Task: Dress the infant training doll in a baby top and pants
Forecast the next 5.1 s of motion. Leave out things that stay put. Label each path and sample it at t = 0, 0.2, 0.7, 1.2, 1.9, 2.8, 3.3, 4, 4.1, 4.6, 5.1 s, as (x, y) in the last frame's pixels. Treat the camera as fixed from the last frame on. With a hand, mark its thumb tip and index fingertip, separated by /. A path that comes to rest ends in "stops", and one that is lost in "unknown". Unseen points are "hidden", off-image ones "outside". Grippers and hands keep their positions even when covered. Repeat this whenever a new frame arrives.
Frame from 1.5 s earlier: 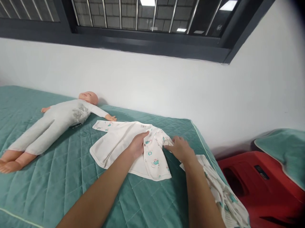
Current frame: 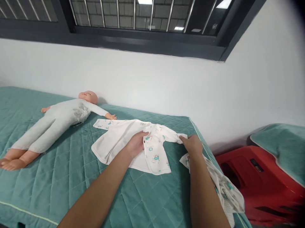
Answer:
white printed baby top: (135, 144) (135, 145) (136, 146) (136, 144) (138, 143) (139, 143) (139, 144) (141, 145) stops
left hand: (151, 133)/(154, 132) (151, 133)/(153, 133) (149, 133)/(152, 133) (157, 137)/(158, 133) (164, 154)/(165, 150) (164, 126)/(160, 130) (160, 123)/(158, 126) (138, 131)/(141, 130) (135, 134)/(138, 130) (135, 131)/(135, 121) (134, 130)/(133, 120)
right hand: (181, 136)/(187, 138) (185, 135)/(187, 135) (187, 135)/(188, 128) (161, 130)/(160, 131) (174, 133)/(174, 131) (159, 138)/(164, 144) (159, 144)/(162, 149) (138, 143)/(140, 137) (138, 143)/(140, 135) (149, 134)/(155, 127) (150, 134)/(157, 126)

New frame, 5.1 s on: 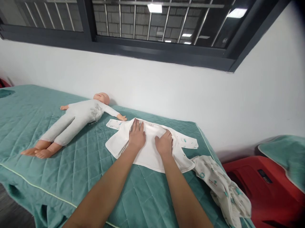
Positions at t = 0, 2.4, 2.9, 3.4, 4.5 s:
white printed baby top: (150, 146) (150, 146) (150, 146) (150, 146) (140, 149)
infant training doll: (81, 114) (91, 110) (152, 129) (153, 135) (160, 143)
left hand: (144, 132)/(142, 122) (75, 104)/(83, 110) unknown
right hand: (159, 136)/(165, 130) (99, 88)/(104, 87) (155, 104)/(168, 104) (159, 112)/(169, 109) (134, 123)/(137, 119)

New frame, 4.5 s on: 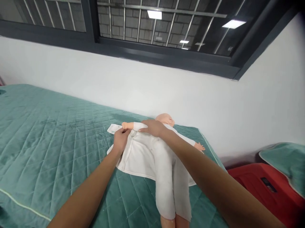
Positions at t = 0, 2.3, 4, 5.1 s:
white printed baby top: (143, 157) (164, 161) (164, 155) (146, 147)
infant training doll: (166, 151) (153, 145) hidden (151, 148)
left hand: (131, 129)/(132, 130) (140, 128)/(140, 130) (157, 136)/(157, 140) (130, 170)/(130, 175)

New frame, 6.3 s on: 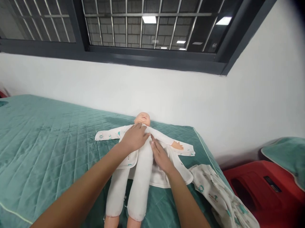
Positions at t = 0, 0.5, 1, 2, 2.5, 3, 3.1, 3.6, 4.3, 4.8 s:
white printed baby top: (145, 152) (146, 151) (154, 162) (154, 159) (147, 155) (139, 149) (138, 149) (140, 149) (139, 145) (139, 146)
infant training doll: (141, 153) (138, 148) (137, 148) (134, 148) (134, 147) (135, 156) stops
left hand: (149, 133)/(147, 129) (175, 150)/(176, 148) (170, 140)/(174, 139) (167, 148)/(166, 144) (165, 146)/(163, 143) unknown

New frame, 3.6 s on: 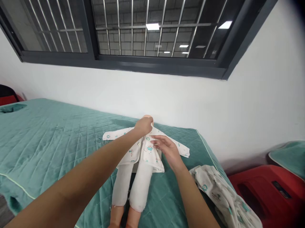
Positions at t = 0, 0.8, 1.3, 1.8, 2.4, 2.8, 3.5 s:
left hand: (149, 126)/(153, 124) (119, 153)/(122, 150) (121, 167)/(125, 151) unknown
right hand: (158, 141)/(155, 138) (156, 150)/(156, 153) (157, 172)/(156, 165) (155, 169)/(154, 165) (164, 176)/(163, 173) (153, 137)/(153, 136) (144, 124)/(145, 129)

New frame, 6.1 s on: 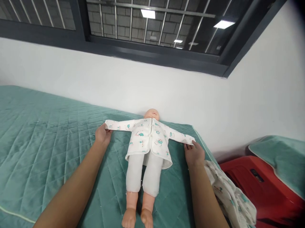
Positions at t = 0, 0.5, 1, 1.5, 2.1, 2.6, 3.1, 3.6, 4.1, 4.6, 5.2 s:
white printed baby top: (150, 138) (149, 138) (149, 139) (149, 141) (153, 146) (153, 153) (67, 172) stops
white printed baby pants: (230, 194) (230, 194) (230, 194) (230, 194) (230, 194) (218, 184) (203, 200) outside hidden outside outside
right hand: (192, 141)/(193, 139) (168, 159)/(172, 149) (179, 172)/(180, 162) (167, 176)/(166, 162) (181, 155)/(178, 156) (223, 206)/(234, 216) unknown

